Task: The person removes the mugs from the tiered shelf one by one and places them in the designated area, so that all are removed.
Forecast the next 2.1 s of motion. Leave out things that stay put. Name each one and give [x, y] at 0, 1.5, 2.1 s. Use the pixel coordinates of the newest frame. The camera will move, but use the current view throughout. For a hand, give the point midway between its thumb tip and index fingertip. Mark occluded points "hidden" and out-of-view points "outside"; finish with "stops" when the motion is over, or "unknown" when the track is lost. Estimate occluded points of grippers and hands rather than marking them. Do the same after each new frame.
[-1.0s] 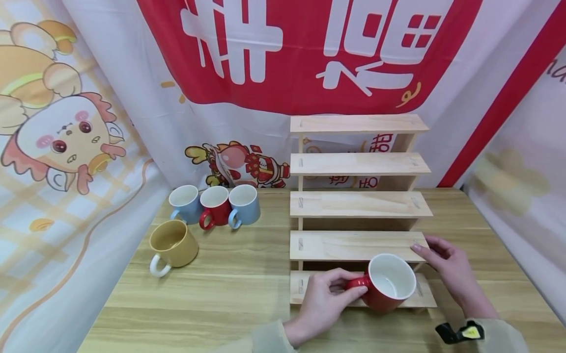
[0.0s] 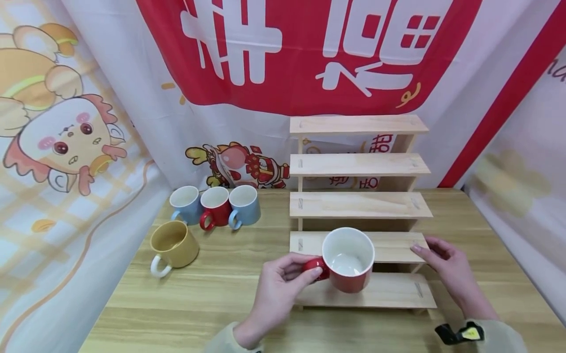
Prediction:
red mug with white interior: [348, 260] [229, 233] [205, 246]
left hand: [316, 264] [205, 247] [188, 258]

